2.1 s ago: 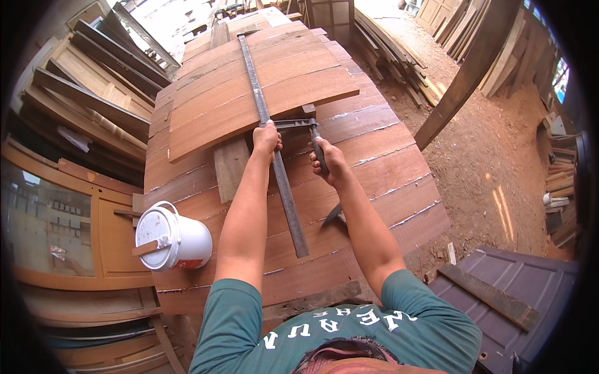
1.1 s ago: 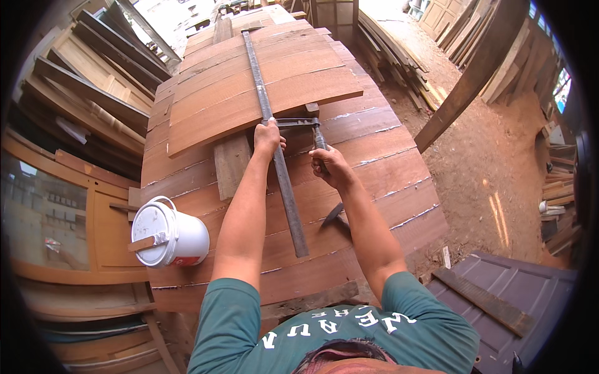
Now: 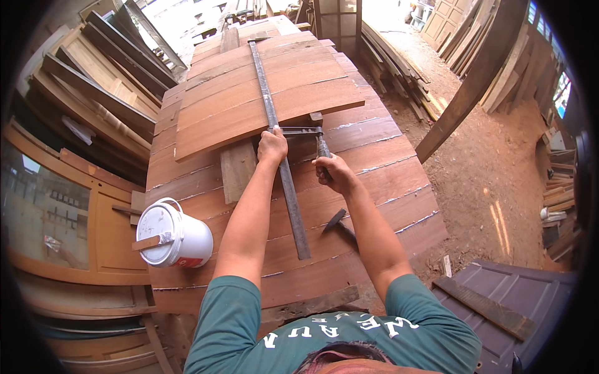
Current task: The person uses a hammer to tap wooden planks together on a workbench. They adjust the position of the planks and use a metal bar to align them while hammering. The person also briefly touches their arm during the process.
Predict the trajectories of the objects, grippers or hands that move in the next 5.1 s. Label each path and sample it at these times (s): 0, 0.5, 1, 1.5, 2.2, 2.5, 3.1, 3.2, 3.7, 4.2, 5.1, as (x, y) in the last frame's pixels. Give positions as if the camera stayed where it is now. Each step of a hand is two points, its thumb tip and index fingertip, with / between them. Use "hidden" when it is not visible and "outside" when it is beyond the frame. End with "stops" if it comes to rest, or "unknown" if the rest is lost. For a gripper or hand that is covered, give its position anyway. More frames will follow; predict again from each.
left hand: (277, 126)/(269, 137) (274, 127)/(267, 139) (273, 128)/(261, 138) (297, 266)/(290, 258) (297, 330)/(296, 322) (268, 343)/(268, 336) (250, 335)/(254, 336) (252, 334)/(256, 335) (239, 320)/(239, 321) (203, 323)/(206, 323) (142, 277)/(145, 278)
right hand: (314, 162)/(318, 163) (311, 163)/(318, 162) (314, 160)/(320, 159) (309, 161)/(314, 159) (368, 210)/(367, 205) (347, 271)/(347, 265) (356, 331)/(359, 324) (359, 340)/(361, 335) (309, 344)/(316, 339) (287, 330)/(293, 324) (240, 318)/(243, 321)

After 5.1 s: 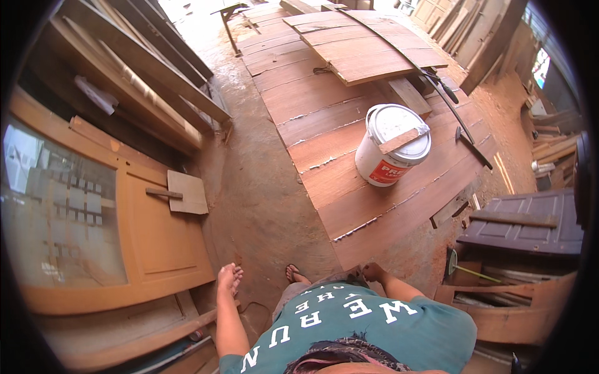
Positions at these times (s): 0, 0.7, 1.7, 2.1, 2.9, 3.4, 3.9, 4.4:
left hand: (232, 264)/(234, 265) (247, 128)/(249, 128) (303, 114)/(300, 102) (428, 230)/(431, 224) (429, 98)/(422, 98) (412, 71)/(412, 77) stops
right hand: (361, 271)/(362, 274) (327, 281)/(325, 284) (399, 301)/(398, 302) (480, 193)/(478, 190) (448, 90)/(439, 100) (433, 93)/(432, 98) stops

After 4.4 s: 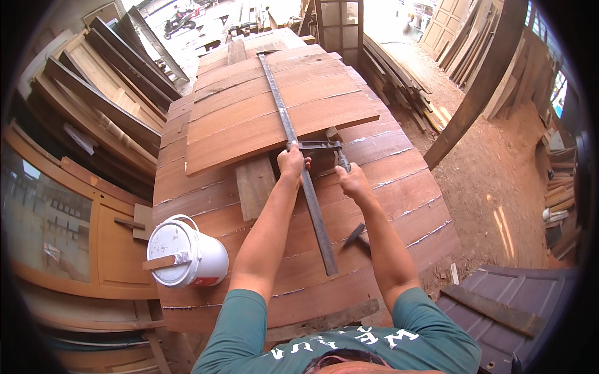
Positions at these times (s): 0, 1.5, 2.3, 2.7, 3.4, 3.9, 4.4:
long metal bar clamp: (289, 132) (240, 142) (236, 147) stops
left hand: (294, 141)/(300, 149) (242, 153)/(247, 161) (241, 160)/(246, 166) (239, 161)/(244, 166) (245, 162)/(248, 168) (243, 156)/(249, 163) (242, 157)/(248, 163)
right hand: (336, 166)/(342, 171) (289, 171)/(300, 170) (285, 181)/(296, 179) (284, 178)/(289, 180) (289, 184)/(300, 178) (286, 185)/(296, 180) (252, 245)/(263, 245)

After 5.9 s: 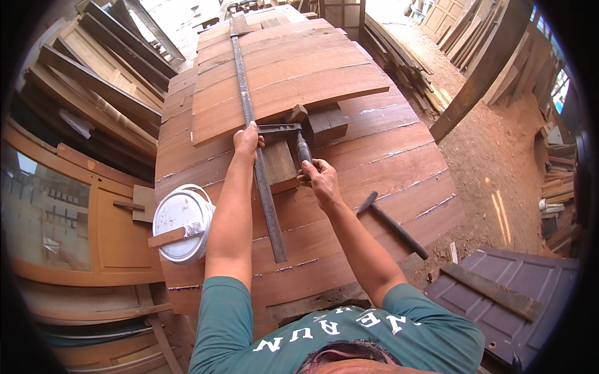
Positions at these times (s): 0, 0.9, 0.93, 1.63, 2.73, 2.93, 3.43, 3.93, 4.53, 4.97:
right hand: (305, 162)/(305, 163) (298, 154)/(309, 159) (298, 154)/(308, 158) (299, 162)/(312, 162) (302, 146)/(299, 158) (302, 148)/(300, 161) (301, 153)/(307, 158) stops

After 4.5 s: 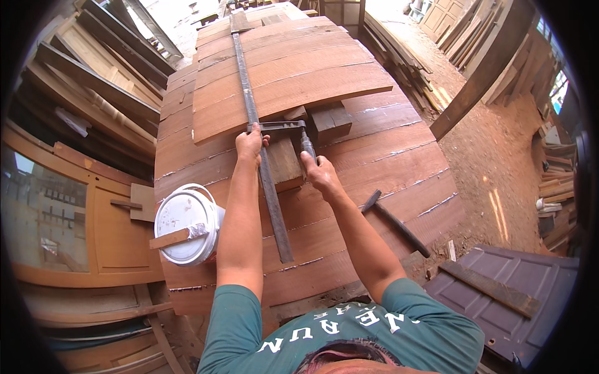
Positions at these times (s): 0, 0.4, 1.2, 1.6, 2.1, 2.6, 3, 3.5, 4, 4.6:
right hand: (305, 153)/(310, 167) (306, 154)/(307, 167) (307, 153)/(309, 166) (305, 152)/(310, 165) (305, 153)/(311, 161) (301, 154)/(313, 155) (304, 152)/(318, 151) (266, 208)/(268, 217) (268, 210)/(272, 217) (305, 159)/(308, 167)

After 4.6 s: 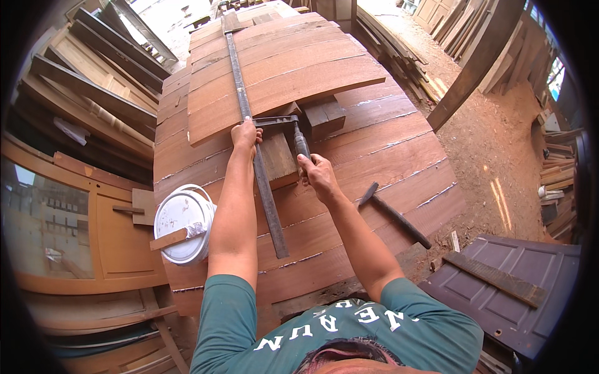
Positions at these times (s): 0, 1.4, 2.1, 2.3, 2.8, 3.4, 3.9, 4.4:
long metal bar clamp: (245, 109) (245, 109) (247, 111) (252, 110) (252, 112) (260, 112) (251, 113) (256, 109)
left hand: (246, 116)/(255, 126) (248, 117)/(255, 126) (299, 176)/(290, 167) (309, 170)/(296, 166) (288, 157)/(311, 161) (295, 149)/(310, 146) (300, 156)/(299, 156) (311, 148)/(307, 151)
right hand: (299, 156)/(303, 164) (296, 141)/(306, 151) (293, 139)/(300, 151) (300, 140)/(303, 146) (424, 226)/(424, 223) (435, 203)/(433, 201) (428, 205)/(425, 202) (407, 232)/(411, 220)

